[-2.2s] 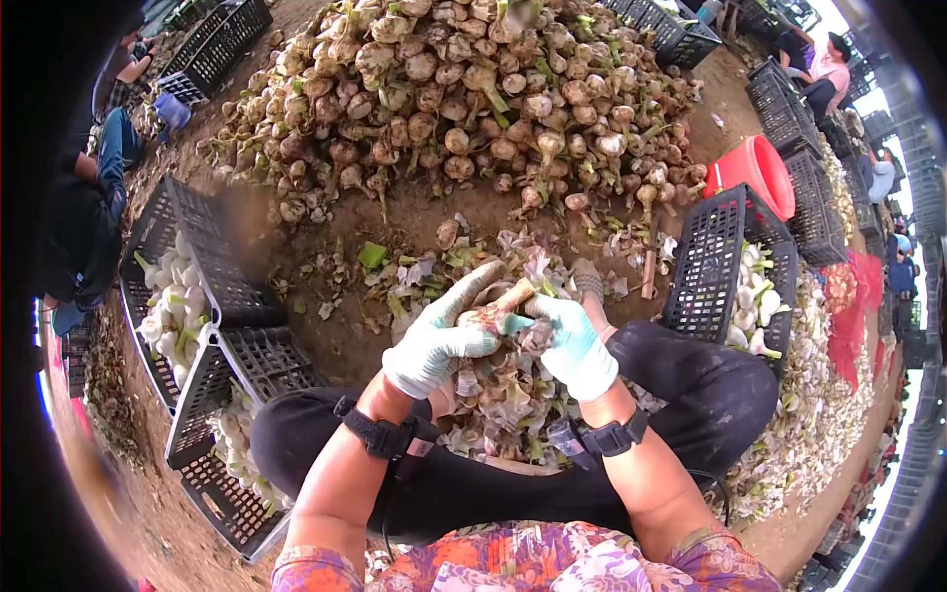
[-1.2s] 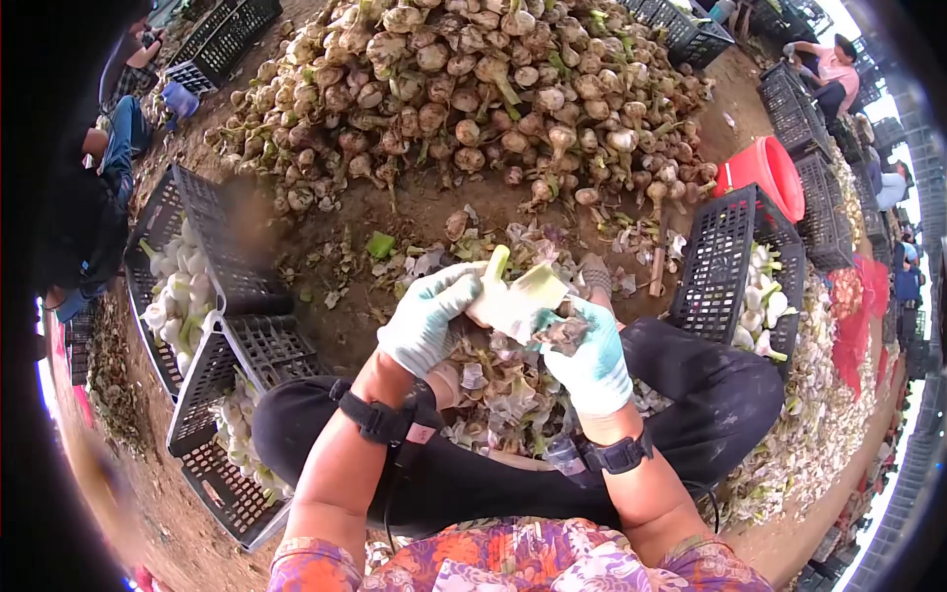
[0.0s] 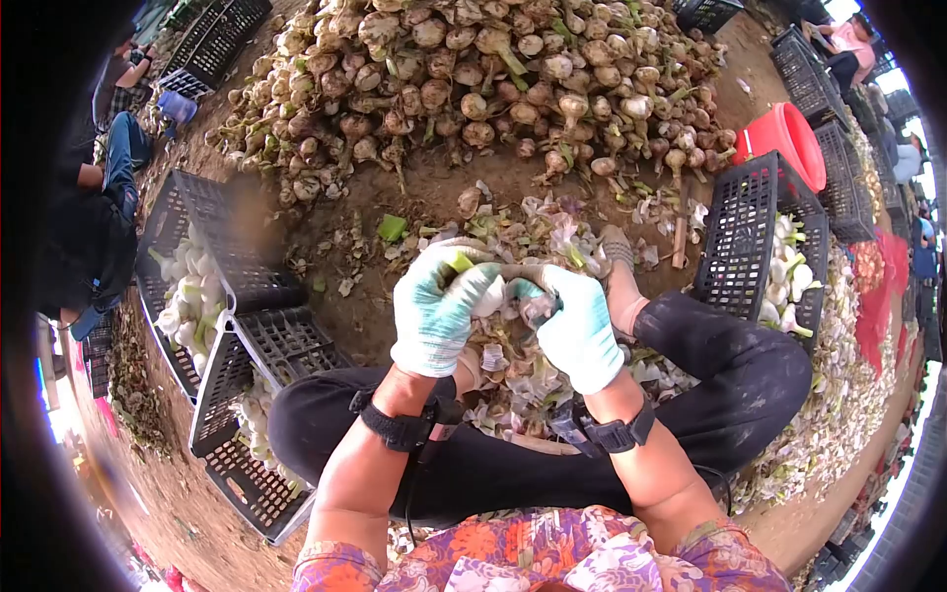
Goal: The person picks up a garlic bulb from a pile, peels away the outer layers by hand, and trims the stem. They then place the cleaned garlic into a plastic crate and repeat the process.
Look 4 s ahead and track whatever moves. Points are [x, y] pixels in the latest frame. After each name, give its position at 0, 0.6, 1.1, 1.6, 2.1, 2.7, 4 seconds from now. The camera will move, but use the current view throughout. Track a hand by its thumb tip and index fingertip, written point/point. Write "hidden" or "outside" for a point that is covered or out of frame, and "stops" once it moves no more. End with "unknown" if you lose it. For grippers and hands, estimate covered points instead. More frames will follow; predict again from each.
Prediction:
garlic bulb: [482, 293] [442, 265] hidden hidden hidden hidden hidden
garlic bulb: [602, 166] [602, 166] [598, 155] [462, 224] [489, 303] [495, 307] [507, 302]
left hand: [482, 265]/[486, 257] [378, 221]/[428, 228] [285, 212]/[355, 187] [459, 249]/[450, 231] [510, 326]/[508, 256] [518, 337]/[525, 254] [513, 310]/[514, 271]
right hand: [524, 295]/[510, 280] [488, 274]/[489, 270] [599, 164]/[613, 165] [498, 247]/[483, 209] [522, 298]/[508, 272] [545, 308]/[529, 282] [590, 288]/[579, 267]

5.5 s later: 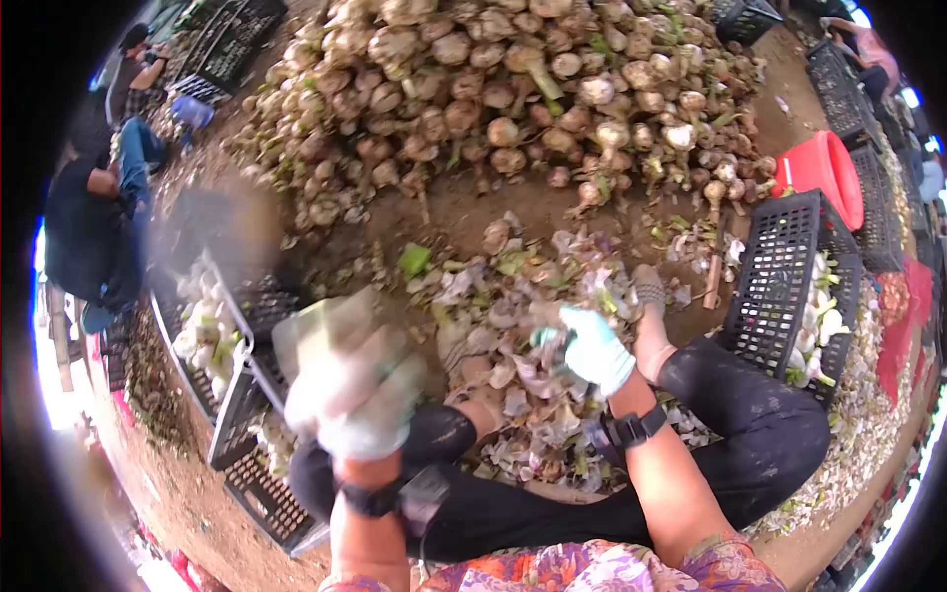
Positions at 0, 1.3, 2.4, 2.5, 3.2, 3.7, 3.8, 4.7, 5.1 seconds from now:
garlic bulb: hidden [526, 376] [545, 370] [541, 378] [528, 414] [536, 403] [535, 388] [430, 422] hidden
garlic bulb with long stem: hidden [610, 209] [610, 209] [610, 209] [610, 209] [610, 209] [610, 209] [610, 209] [598, 182]
left hand: [287, 358]/[296, 360] [539, 405]/[537, 347] [552, 408]/[532, 336] [539, 406]/[543, 348] [541, 445]/[541, 372] [542, 431]/[542, 373] [538, 418]/[533, 361] [414, 405]/[440, 379] [453, 333]/[506, 335]
right hand: [550, 325]/[539, 308] [563, 371]/[561, 353] [595, 387]/[586, 363] [598, 392]/[591, 363] [610, 395]/[613, 353] [596, 410]/[580, 383] [567, 410]/[565, 379] [601, 341]/[589, 322] [603, 201]/[600, 181]

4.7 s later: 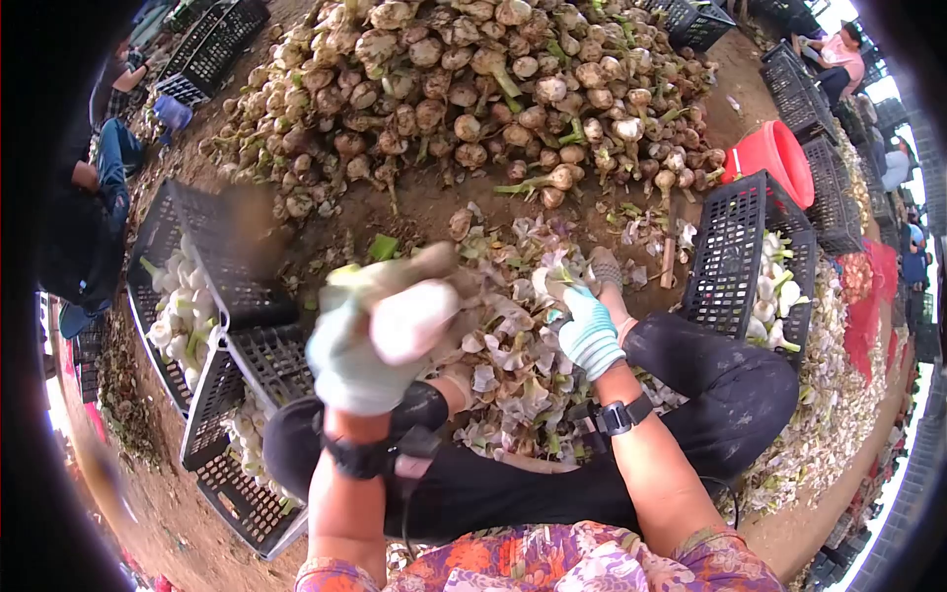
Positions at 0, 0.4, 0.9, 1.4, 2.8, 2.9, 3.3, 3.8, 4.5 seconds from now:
garlic bulb with long stem: [561, 178] [553, 167] [504, 229] [494, 333] [496, 327] [482, 330] [501, 323] [479, 341] [468, 373]
left hand: [396, 301]/[420, 278] [429, 256]/[474, 276] [485, 305]/[450, 252] [510, 360]/[512, 313] [458, 286]/[494, 286] [448, 282]/[495, 297] [490, 315]/[486, 264] [453, 302]/[487, 284] [449, 300]/[486, 311]
right hand: [562, 304]/[549, 287] [559, 187]/[555, 170] [535, 229]/[523, 224] [547, 340]/[528, 308] [559, 335]/[538, 318] [553, 337]/[529, 313] [543, 349]/[532, 329] [574, 341]/[565, 294] [504, 406]/[488, 397]

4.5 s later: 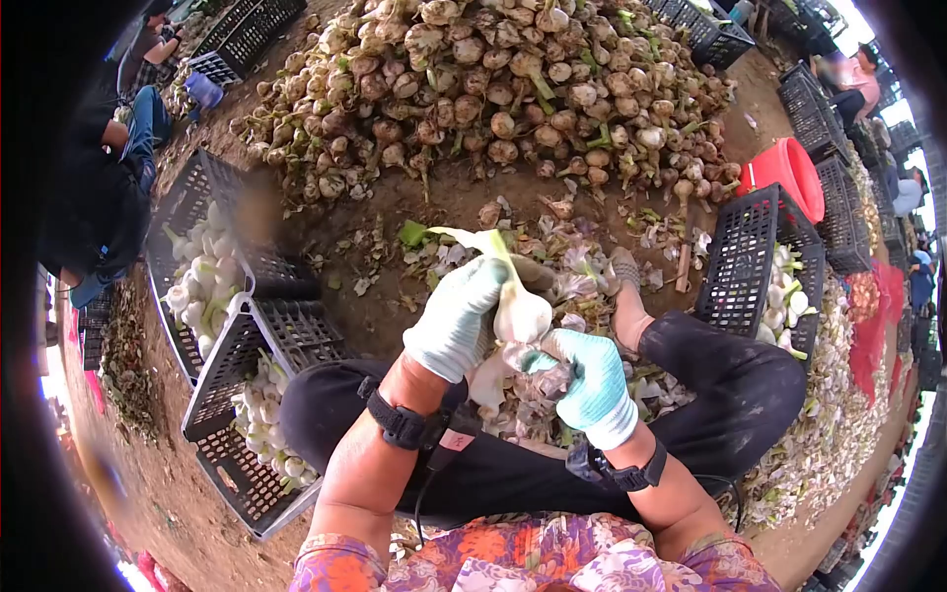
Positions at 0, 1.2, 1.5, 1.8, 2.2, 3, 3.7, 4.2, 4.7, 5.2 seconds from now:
garlic bulb with long stem: [521, 315] [489, 303] [505, 306] [525, 296] [347, 344] hidden hidden hidden hidden hidden
garlic bulb: hidden hidden hidden hidden hidden [517, 240] [567, 314] [566, 313] [561, 330] [551, 330]
left hand: [498, 258]/[528, 276] [437, 219]/[484, 247] [520, 285]/[517, 273] [529, 322]/[524, 304] [316, 255]/[345, 268] [506, 284]/[477, 231] [541, 342]/[562, 278] [536, 349]/[562, 295] [552, 342]/[579, 288] [545, 333]/[570, 286]
right hand: [538, 369]/[524, 360] [527, 343]/[523, 306] [543, 343]/[536, 307] [546, 294]/[539, 271] [602, 234]/[588, 228] [541, 236]/[532, 232] [549, 298]/[538, 298] [581, 308]/[568, 299] [604, 319]/[586, 301] [599, 330]/[587, 299]

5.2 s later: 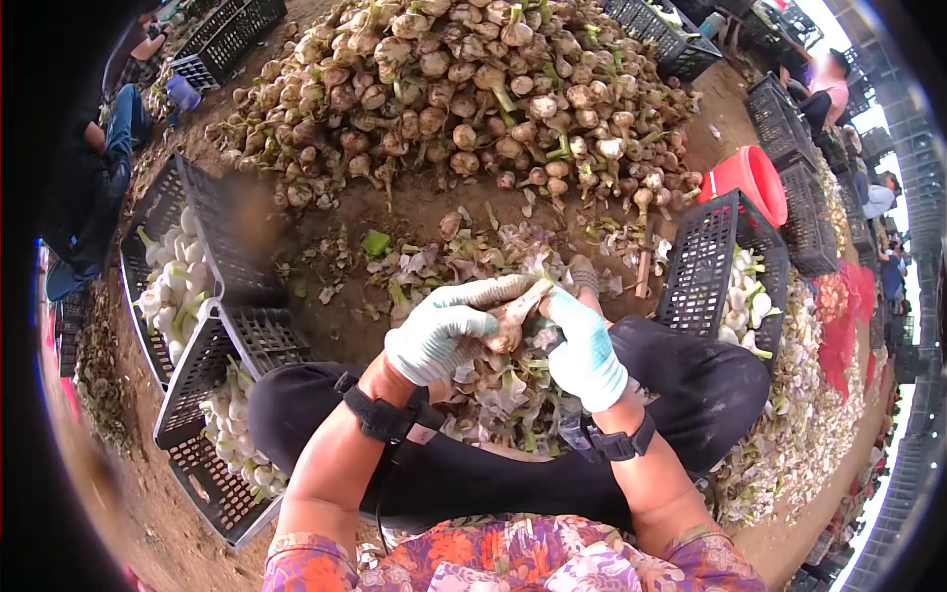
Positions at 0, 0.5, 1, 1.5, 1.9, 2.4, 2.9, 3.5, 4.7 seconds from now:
garlic bulb: [503, 329] [500, 336] [509, 325] [494, 297] [496, 306] [508, 327] [502, 314] [491, 325] [361, 273]
left hand: [495, 329]/[521, 287] [486, 327]/[518, 289] [504, 343]/[518, 278] [473, 267]/[501, 280] [467, 273]/[508, 280] [503, 322]/[514, 306] [500, 306]/[507, 279] [499, 307]/[508, 284] [321, 214]/[349, 231]
right hand: [551, 328]/[538, 299] [542, 349]/[527, 303] [541, 319]/[530, 311] [536, 310]/[531, 284] [560, 312]/[546, 307] [581, 306]/[573, 277] [527, 331]/[525, 296] [534, 323]/[527, 301] [513, 332]/[502, 299]

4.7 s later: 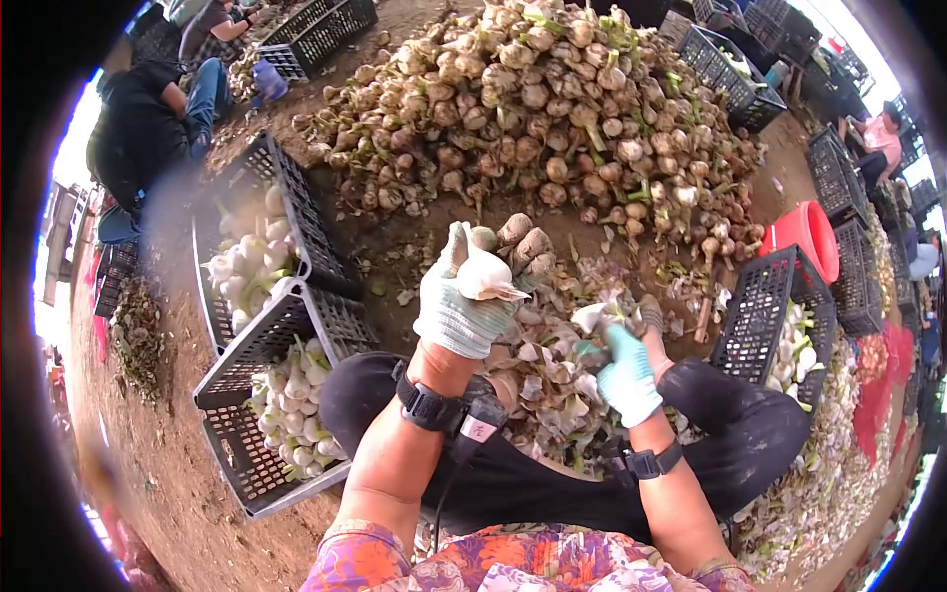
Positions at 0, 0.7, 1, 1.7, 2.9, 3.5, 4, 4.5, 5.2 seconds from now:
garlic bulb: [484, 275] [208, 330] hidden hidden hidden hidden hidden hidden hidden
knife with wooden handle: [706, 308] [706, 308] [706, 308] [706, 308] [706, 308] [709, 309] [707, 295] [812, 227] [806, 191]
heap of garlic peels: [555, 377] [555, 377] [555, 377] [606, 413] [647, 319] stops
left hand: [452, 216]/[480, 236] [271, 244]/[314, 201] [521, 249]/[510, 239] [595, 378]/[578, 360] [590, 493]/[587, 491] [584, 438]/[570, 443] [574, 375]/[564, 378] [642, 238]/[631, 231] [667, 202]/[664, 193]
right hand: [593, 354]/[588, 322] [614, 348]/[598, 338] [639, 313]/[634, 303] [605, 358]/[598, 346] [704, 360]/[700, 353] [720, 299]/[716, 298] [701, 311]/[710, 317] [803, 238]/[801, 238] [699, 213]/[692, 206]

